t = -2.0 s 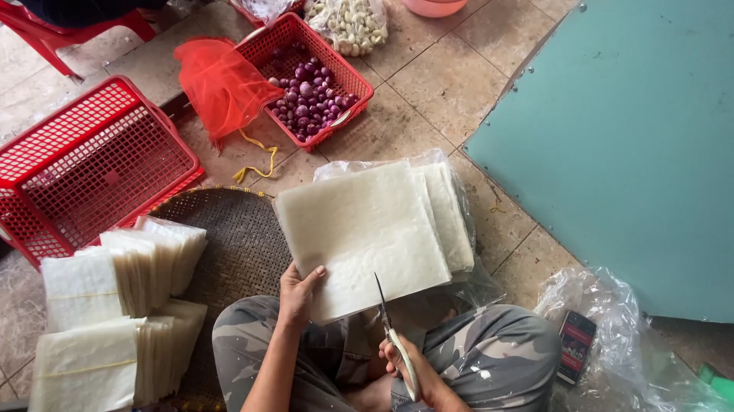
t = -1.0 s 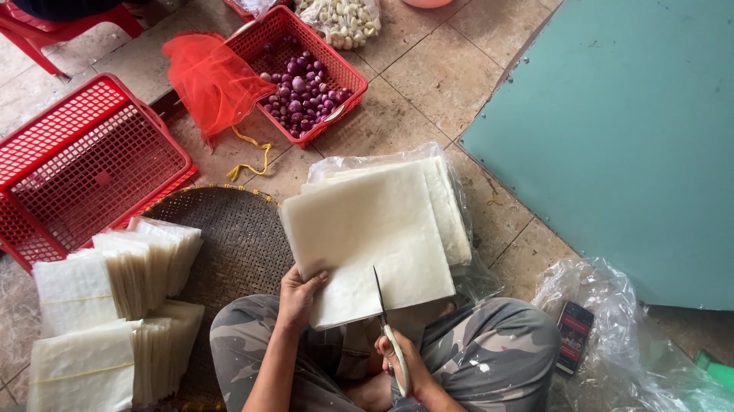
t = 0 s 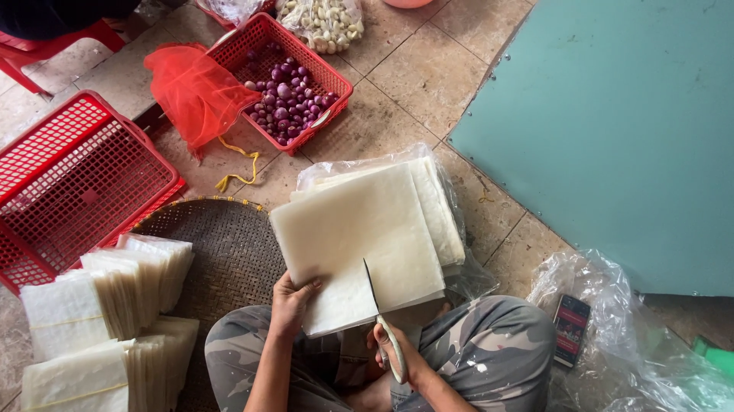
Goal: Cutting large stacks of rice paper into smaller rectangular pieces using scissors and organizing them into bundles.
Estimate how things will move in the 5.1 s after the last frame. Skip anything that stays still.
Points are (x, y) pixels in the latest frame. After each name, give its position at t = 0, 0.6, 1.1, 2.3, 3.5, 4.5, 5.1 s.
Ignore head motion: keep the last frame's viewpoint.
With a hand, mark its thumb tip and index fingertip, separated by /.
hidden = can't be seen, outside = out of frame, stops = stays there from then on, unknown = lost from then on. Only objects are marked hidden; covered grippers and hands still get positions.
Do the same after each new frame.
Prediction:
metal scissors: (381, 320) (380, 322) (382, 309) (378, 276) (369, 245) (371, 230) (388, 249)
stack of rice paper sheets: (357, 248) (359, 246) (363, 252) (363, 249) (346, 255) (335, 267) (292, 296)
left hand: (318, 285)/(315, 272) (320, 282)/(316, 271) (321, 270)/(318, 257) (322, 264)/(319, 255) (320, 268)/(318, 259) (320, 271)/(317, 261) (280, 309)/(278, 296)
right hand: (378, 326)/(371, 343) (368, 331)/(378, 352) (383, 309)/(373, 337) (374, 273)/(370, 301) (366, 243)/(362, 268) (368, 229)/(370, 257) (429, 284)/(435, 254)

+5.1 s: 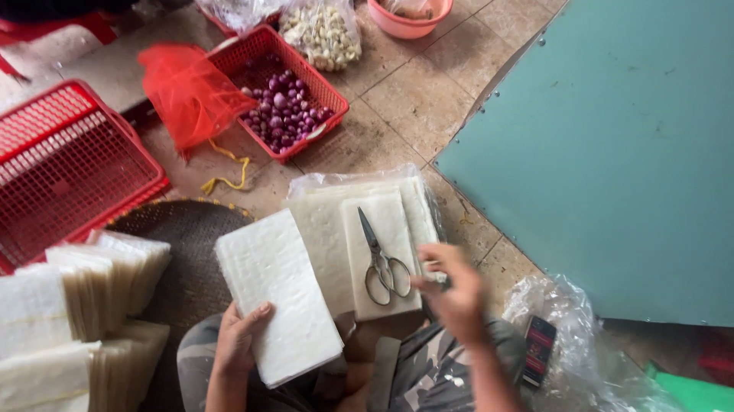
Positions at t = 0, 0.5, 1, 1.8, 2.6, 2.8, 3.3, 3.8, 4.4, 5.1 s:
metal scissors: (377, 255) (377, 255) (377, 255) (377, 255) (377, 255) (381, 250) (417, 282) (369, 310) stops
stack of rice paper sheets: (278, 296) (298, 304) (299, 308) (349, 251) (320, 272) (306, 265) (304, 246) (333, 241) (333, 253) (342, 262)
left hand: (265, 309)/(262, 296) (284, 320)/(283, 306) (290, 328)/(286, 313) (327, 272)/(331, 266) (292, 301)/(284, 296) (276, 290)/(271, 287) (273, 275)/(270, 271) (301, 271)/(299, 264) (303, 283)/(300, 277) (311, 287)/(308, 282)

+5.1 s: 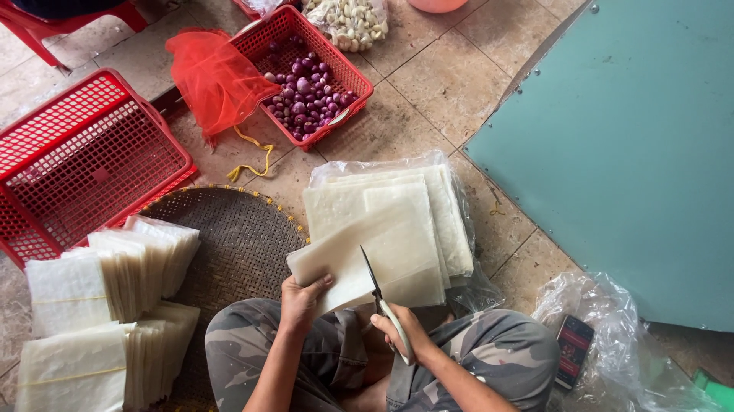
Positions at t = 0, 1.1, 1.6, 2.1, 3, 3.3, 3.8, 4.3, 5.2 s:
metal scissors: (382, 302) (377, 287) (372, 284) (368, 262) (365, 265) (365, 258) (363, 257) (418, 229) (414, 235)
stack of rice paper sheets: (359, 255) (354, 263) (343, 263) (329, 266) (324, 268) (322, 269) (322, 266) (380, 238) (389, 248)
left hand: (328, 280)/(325, 275) (329, 279)/(323, 273) (324, 275)/(320, 269) (324, 275)/(320, 268) (321, 276)/(315, 269) (325, 274)/(313, 270) (323, 272)/(311, 270) (387, 253)/(361, 242) (381, 254)/(366, 239)
right hand: (376, 319)/(384, 330) (372, 301)/(372, 312) (364, 291)/(368, 311) (369, 258)/(357, 277) (361, 263)/(359, 290) (361, 247)/(352, 275) (359, 255)/(359, 278) (411, 246)/(422, 251) (418, 252)/(424, 254)

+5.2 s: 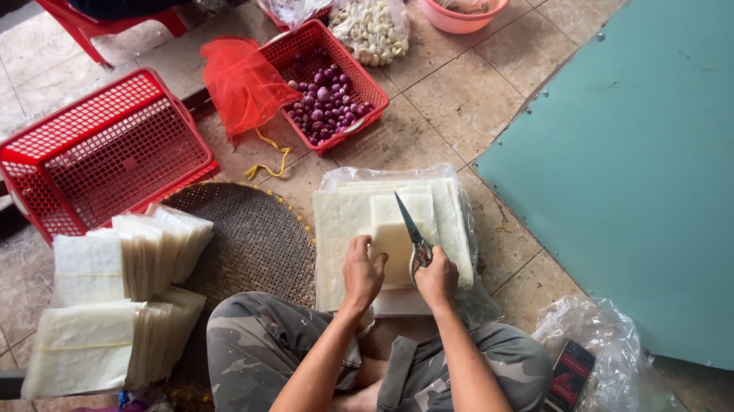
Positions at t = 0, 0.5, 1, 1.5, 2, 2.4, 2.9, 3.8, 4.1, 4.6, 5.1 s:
metal scissors: (417, 240) (420, 239) (425, 242) (429, 242) (440, 239) (453, 238) (457, 239) (381, 248) (441, 222) (479, 220) (477, 223)
stack of rice paper sheets: (392, 252) (392, 249) (337, 230) (260, 246) (253, 242) stops
stack of rice paper sheets: (404, 253) (404, 253) (404, 253) (404, 253) (402, 251) (418, 254) (426, 255) (392, 246) (385, 238) (400, 236) (400, 238)
left hand: (383, 256)/(370, 241) (381, 248)/(367, 236) (322, 239)/(298, 212) (247, 249)/(223, 240) (379, 276)/(364, 256) (389, 260)/(374, 248) (393, 271)/(386, 252) (364, 258)/(356, 231) (364, 249)/(357, 243) (368, 250)/(359, 243) (366, 249)/(353, 243)
right hand: (420, 258)/(426, 261) (421, 256)/(425, 260) (423, 260)/(429, 261) (423, 260)/(431, 263) (438, 255)/(442, 259) (449, 258)/(452, 258) (452, 263)/(460, 259) (417, 241)/(407, 240) (441, 239)/(446, 213) (450, 239)/(468, 235) (451, 239)/(462, 237)

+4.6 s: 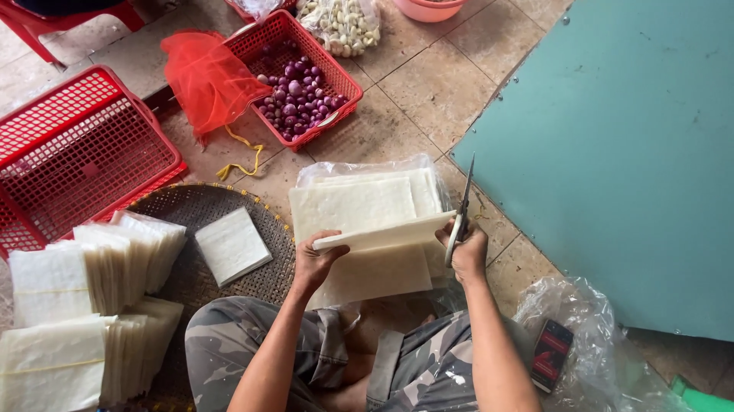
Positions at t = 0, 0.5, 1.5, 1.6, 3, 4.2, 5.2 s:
metal scissors: (462, 214) (460, 216) (443, 216) (444, 220) (367, 297) (368, 287) (363, 286)
stack of rice paper sheets: (384, 233) (385, 235) (353, 243) (337, 236) (344, 236) (348, 253) (346, 256)
left hand: (353, 250)/(343, 243) (351, 249)/(337, 244) (321, 271)/(312, 263) (311, 266)/(302, 259) (314, 266)/(309, 258) (322, 278)/(314, 269) (318, 278)/(310, 266)
right hand: (435, 234)/(452, 229) (436, 234)/(446, 231) (419, 237)/(429, 233) (423, 243)/(433, 243) (357, 313)/(380, 333) (362, 301)/(365, 313) (364, 284)/(355, 314)

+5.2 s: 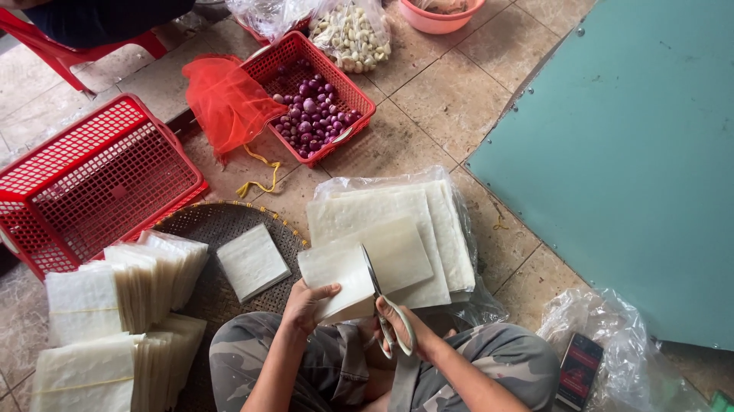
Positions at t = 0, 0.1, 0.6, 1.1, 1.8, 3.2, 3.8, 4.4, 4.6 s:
metal scissors: (381, 299) (379, 286) (375, 273) (378, 274) (426, 244) (442, 249) (445, 244) (430, 247) (429, 246)
stack of rice paper sheets: (362, 268) (364, 269) (352, 273) (327, 276) (398, 255) (250, 257) (255, 264) stops
large stack of rice paper sheets: (377, 252) (377, 252) (377, 252) (377, 252) (377, 252) (377, 252) (377, 252) (391, 252) (394, 249)
left hand: (335, 291)/(327, 278) (335, 293)/(327, 279) (338, 292)/(329, 281) (332, 286)/(320, 278) (404, 264)/(369, 247) (242, 263)/(225, 260) (283, 261)/(264, 256) (388, 283)/(351, 253) (387, 286)/(361, 254)
right hand: (382, 296)/(374, 326) (380, 285)/(371, 314) (369, 269)/(365, 295) (369, 274)/(377, 297) (425, 266)/(433, 266) (429, 269)/(444, 270) (437, 264)/(446, 266) (430, 269)/(441, 266) (429, 269)/(440, 265)

